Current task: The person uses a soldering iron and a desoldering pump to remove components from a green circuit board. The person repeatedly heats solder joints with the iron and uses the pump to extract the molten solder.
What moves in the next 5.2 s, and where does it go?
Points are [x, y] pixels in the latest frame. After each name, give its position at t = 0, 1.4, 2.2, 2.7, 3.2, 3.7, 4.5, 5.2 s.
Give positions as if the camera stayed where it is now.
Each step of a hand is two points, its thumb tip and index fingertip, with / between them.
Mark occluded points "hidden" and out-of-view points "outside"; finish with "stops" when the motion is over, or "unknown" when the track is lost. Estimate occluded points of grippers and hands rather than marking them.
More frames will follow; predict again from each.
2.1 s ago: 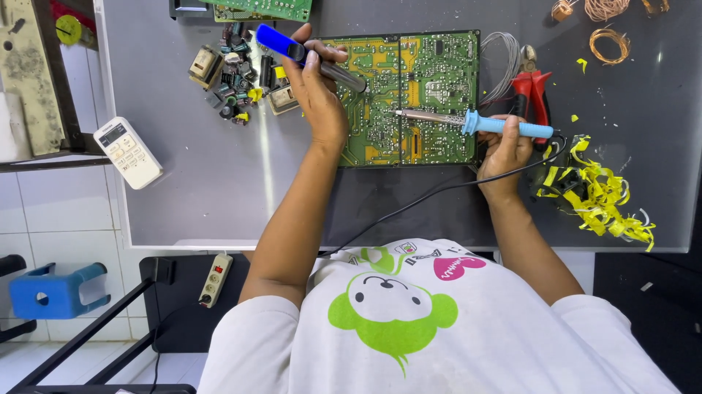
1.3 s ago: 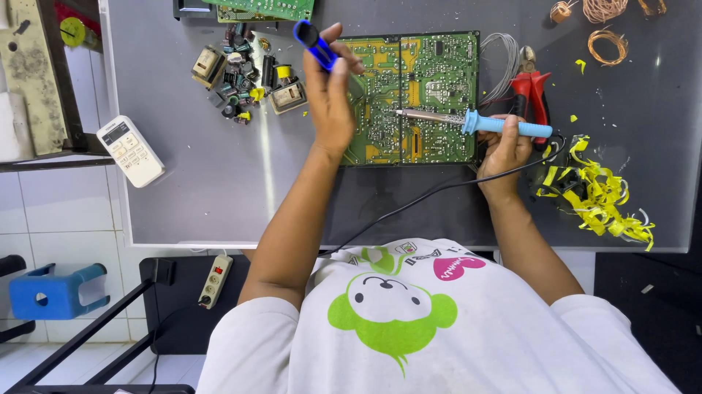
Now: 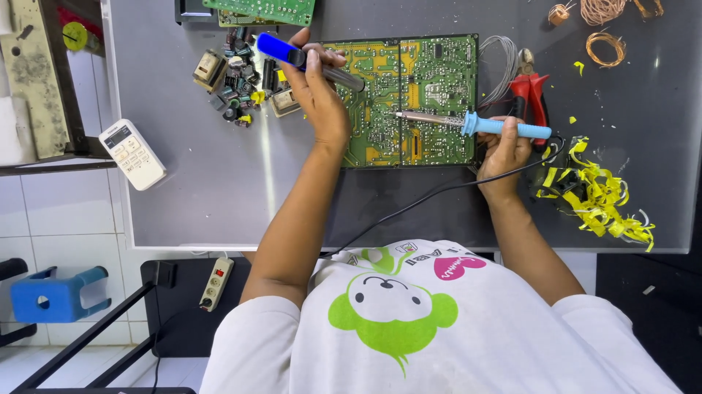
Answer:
blue and silver desoldering pump: [313, 63] [279, 92] [320, 58] [362, 52] [311, 60] [255, 92] [313, 53] [387, 47]
left hand: [310, 54]/[304, 34] [253, 71]/[273, 60] [308, 51]/[315, 28] [377, 53]/[370, 22] [282, 54]/[323, 50] [224, 77]/[224, 52] [308, 42]/[292, 15] [396, 50]/[391, 7]

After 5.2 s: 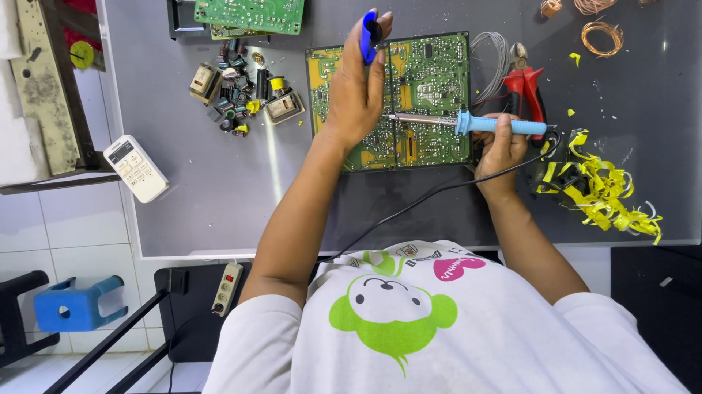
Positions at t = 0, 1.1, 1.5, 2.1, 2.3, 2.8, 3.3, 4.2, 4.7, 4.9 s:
blue and silver desoldering pump: [371, 53] [262, 94] [288, 105] [301, 100] [317, 93] [306, 103] [274, 115] [317, 94] [341, 93] [296, 105]
left hand: [381, 55]/[372, 14] [236, 75]/[233, 48] [283, 93]/[271, 70] [301, 89]/[289, 64] [330, 87]/[314, 59] [302, 103]/[324, 87] [254, 95]/[264, 80] [312, 85]/[314, 62] [355, 97]/[348, 64] [278, 99]/[311, 90]

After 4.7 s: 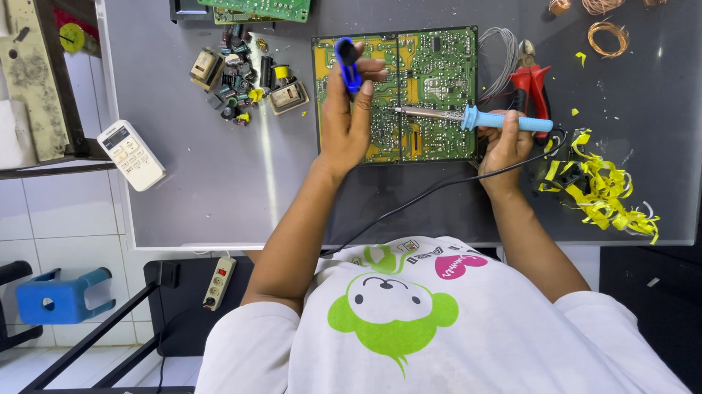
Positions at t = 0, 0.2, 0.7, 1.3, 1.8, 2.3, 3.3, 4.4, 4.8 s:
blue and silver desoldering pump: [353, 81] [307, 92] [283, 106] [315, 88] [372, 95] [322, 89] [309, 98] [335, 95] [367, 98]
left hand: [367, 85]/[361, 51] [289, 85]/[323, 77] [264, 85]/[268, 60] [299, 75]/[297, 48] [385, 99]/[376, 62] [337, 90]/[339, 63] [297, 90]/[307, 64] [330, 90]/[346, 67] [376, 108]/[374, 72]

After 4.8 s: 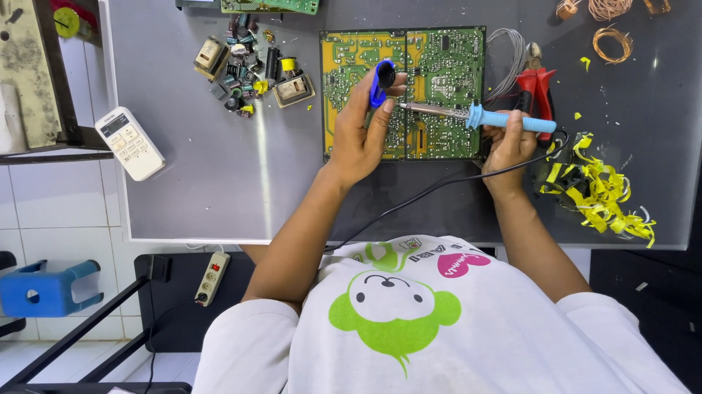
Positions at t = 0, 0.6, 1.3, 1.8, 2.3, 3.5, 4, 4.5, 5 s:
blue and silver desoldering pump: [378, 94] [337, 95] [367, 83] [391, 86] [364, 84] [374, 84] [421, 93] [347, 88] [309, 103]
left hand: [388, 105]/[388, 68] [322, 72]/[351, 92] [358, 68]/[379, 66] [403, 87]/[411, 73] [378, 83]/[379, 63] [372, 74]/[387, 57] [429, 108]/[431, 72] [324, 87]/[365, 87] [302, 88]/[298, 62]

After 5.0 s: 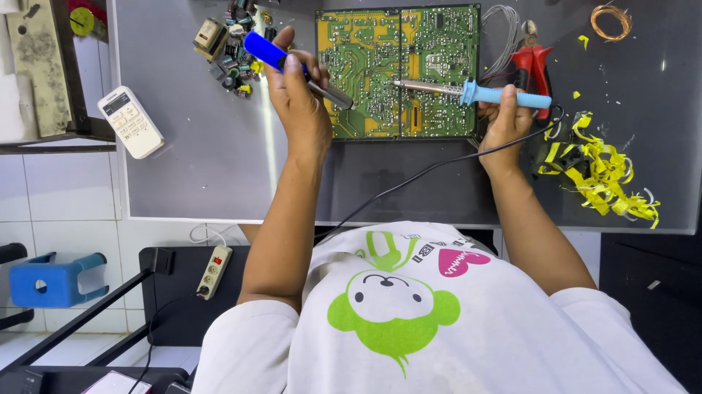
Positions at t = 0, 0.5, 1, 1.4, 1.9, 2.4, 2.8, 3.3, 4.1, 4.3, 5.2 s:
blue and silver desoldering pump: [299, 73] [300, 100] [299, 113] [298, 117] [305, 121] [301, 118] stops
light blue soldering iron: [472, 93] [472, 92] [482, 100] [483, 108] [484, 109] [487, 104] [488, 107] stops
left hand: [292, 57]/[290, 32] [304, 97]/[291, 76] [289, 111]/[280, 103] [291, 116]/[281, 107] [297, 119]/[287, 111] [294, 118]/[285, 110] [291, 120]/[283, 112] [297, 120]/[281, 113] [298, 116]/[281, 109] stops
right hand: [512, 88]/[495, 95] [512, 88]/[501, 94] [529, 93]/[505, 96] [533, 94]/[508, 100] [536, 97]/[510, 104] [536, 97]/[512, 101] [535, 101]/[513, 104] [544, 111]/[522, 108] stops

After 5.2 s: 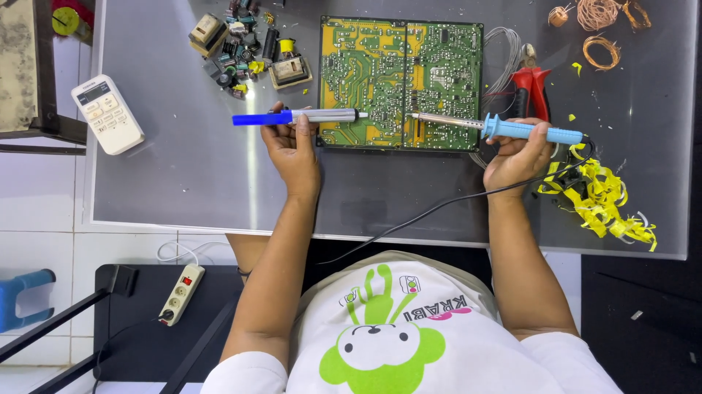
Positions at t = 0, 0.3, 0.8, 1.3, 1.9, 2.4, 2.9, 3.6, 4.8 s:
light blue soldering iron: [494, 127] [497, 125] [495, 129] [495, 127] [493, 126] [493, 126] [488, 122] [490, 118] [473, 137]
right hand: [546, 127]/[523, 125] [551, 127]/[528, 125] [551, 125]/[525, 126] [548, 124]/[523, 124] [548, 124]/[521, 123] [547, 124]/[522, 121] [539, 123]/[515, 117] [540, 122]/[516, 114] [503, 143]/[501, 133]

